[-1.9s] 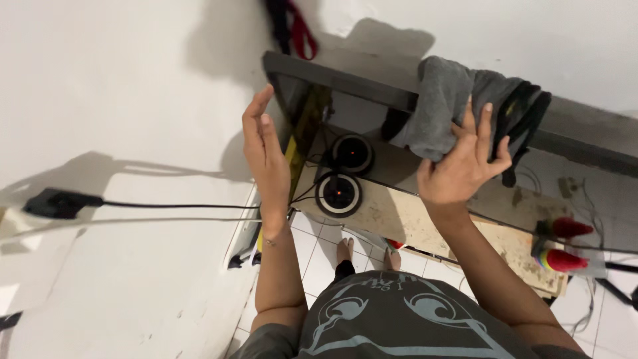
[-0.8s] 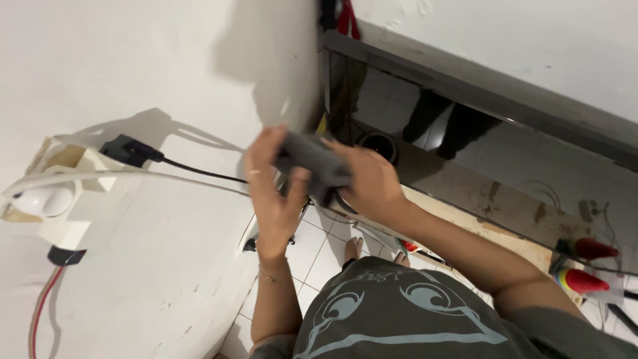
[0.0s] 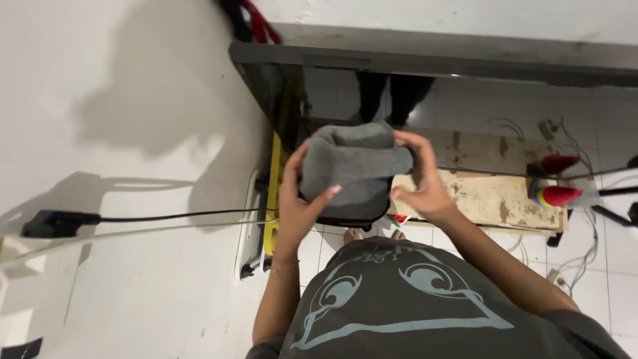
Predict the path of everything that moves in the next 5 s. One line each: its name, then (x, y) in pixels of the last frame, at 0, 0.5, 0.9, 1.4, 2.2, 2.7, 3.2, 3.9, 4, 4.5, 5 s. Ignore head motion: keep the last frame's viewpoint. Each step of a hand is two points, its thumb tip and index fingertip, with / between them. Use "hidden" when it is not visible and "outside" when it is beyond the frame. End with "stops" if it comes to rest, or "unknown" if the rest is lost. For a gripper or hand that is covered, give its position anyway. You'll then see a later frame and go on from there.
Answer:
grey cleaning cloth with black trim: (351, 175) (401, 192) outside outside (586, 142) (516, 132) (636, 148) (592, 146) (589, 140) (575, 125) (479, 106)
left hand: (339, 190)/(309, 146) (391, 196)/(372, 148) (477, 74)/(484, 40) (497, 39)/(498, 9) (590, 62)/(588, 38) (586, 60)/(587, 37) (581, 51)/(580, 28) (607, 44)/(610, 11) (616, 37)/(629, 4) (366, 29)/(369, 9) (380, 31)/(378, 7)
right hand: (389, 189)/(399, 138) (421, 198)/(414, 166) (605, 111)/outside outside (571, 154)/(584, 147) (512, 159)/(512, 143) (585, 158)/outside (542, 156)/(602, 161) (530, 148)/(592, 156) (511, 133)/(567, 137) (464, 121)/(463, 114)

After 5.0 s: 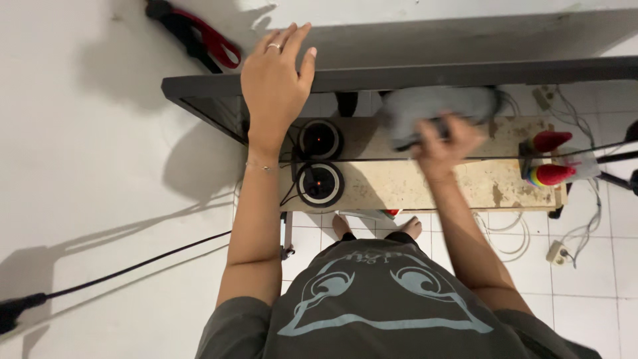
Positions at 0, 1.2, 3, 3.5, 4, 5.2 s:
grey cleaning cloth with black trim: (439, 112) (426, 112) (268, 115) (310, 161) (291, 119) (333, 159)
left hand: (310, 49)/(305, 24) (213, 65)/(205, 53) unknown
right hand: (425, 128)/(422, 122) (389, 125)/(429, 113) (264, 139)/(249, 135) (301, 175)/(290, 167) (293, 148)/(275, 142) (326, 179)/(317, 173)

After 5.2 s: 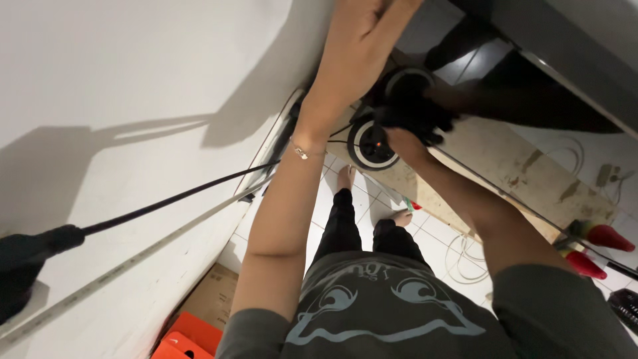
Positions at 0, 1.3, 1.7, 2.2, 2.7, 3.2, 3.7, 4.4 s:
grey cleaning cloth with black trim: (414, 120) (603, 266) (540, 216) outside outside outside outside (627, 332)
left hand: outside/(411, 1) (391, 21)/outside (439, 12)/outside outside outside outside outside outside
right hand: (390, 135)/(386, 122) (567, 239)/(592, 247) (518, 215)/(525, 214) (604, 297)/outside outside (590, 274)/outside (613, 308)/outside (615, 319)/outside

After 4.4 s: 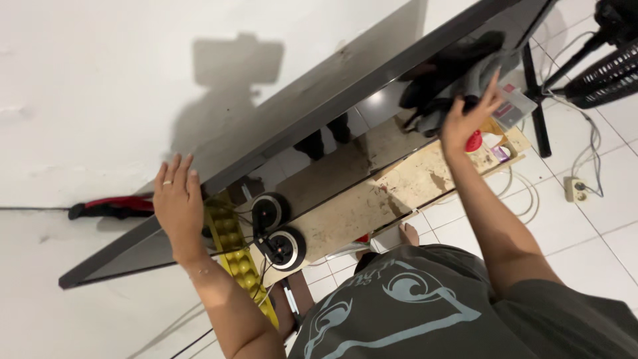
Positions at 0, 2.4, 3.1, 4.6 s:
grey cleaning cloth with black trim: (467, 95) (515, 32) (494, 76) (497, 83)
left hand: (191, 171)/(187, 155) (320, 99)/(316, 84) (323, 101)/(322, 85) (364, 90)/(357, 74)
right hand: (455, 101)/(490, 68) (470, 29)/(478, 6) (477, 103)/(505, 66) (492, 87)/(518, 76)

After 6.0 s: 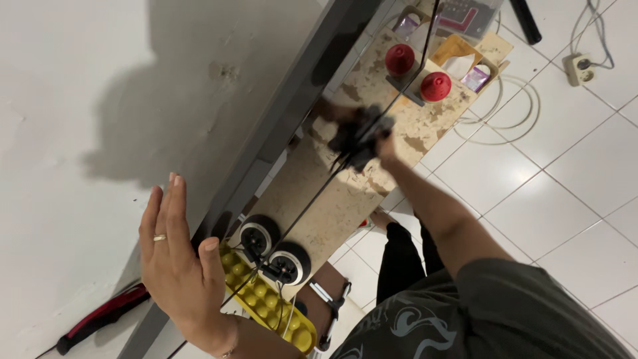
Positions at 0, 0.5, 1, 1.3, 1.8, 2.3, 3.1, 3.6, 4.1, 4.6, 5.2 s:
grey cleaning cloth with black trim: (367, 138) (382, 119) (296, 173) (388, 64) (329, 71) (309, 131) (349, 76) (382, 89) (394, 85) (382, 74) (361, 95)
left hand: (208, 231)/(178, 178) (205, 232)/(168, 188) (174, 242)/(163, 207) (173, 244)/(159, 214) (167, 257)/(155, 233) (185, 241)/(177, 211) (201, 157)/(181, 119) (192, 155)/(192, 117) (201, 137)/(210, 99) (194, 134)/(194, 100) (85, 288)/(85, 255)
right hand: (369, 109)/(377, 100) (398, 86)/(407, 80) (301, 196)/(281, 199) (385, 57)/(417, 19) (353, 95)/(304, 74) (330, 153)/(300, 142) (346, 64)/(343, 20) (374, 67)/(375, 59) (387, 64)/(392, 59) (379, 44)/(383, 43) (347, 116)/(366, 85)

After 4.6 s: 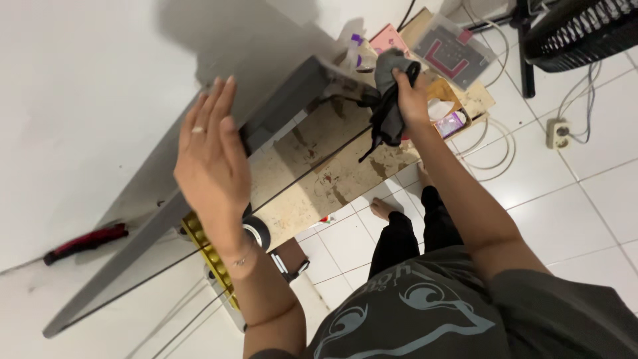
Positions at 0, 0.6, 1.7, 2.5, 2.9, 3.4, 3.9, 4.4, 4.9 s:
grey cleaning cloth with black trim: (394, 95) (372, 114) (290, 150) (358, 87) (181, 216) (92, 285) (77, 275) (166, 241) (232, 205)
left hand: (225, 113)/(230, 82) (85, 222)/(89, 192) (141, 187)/(158, 165) (156, 183)/(153, 154) (92, 255)/(61, 245) (132, 354)/(124, 349) (177, 353)/(174, 347) (206, 324)/(206, 315) (210, 314)/(213, 305)
right hand: (398, 68)/(401, 67) (355, 128)/(379, 107) (293, 157)/(277, 146) (352, 70)/(394, 44) (181, 214)/(151, 198) (92, 286)/(77, 283) (85, 282)/(74, 290) (181, 249)/(172, 254) (247, 218)/(245, 218)

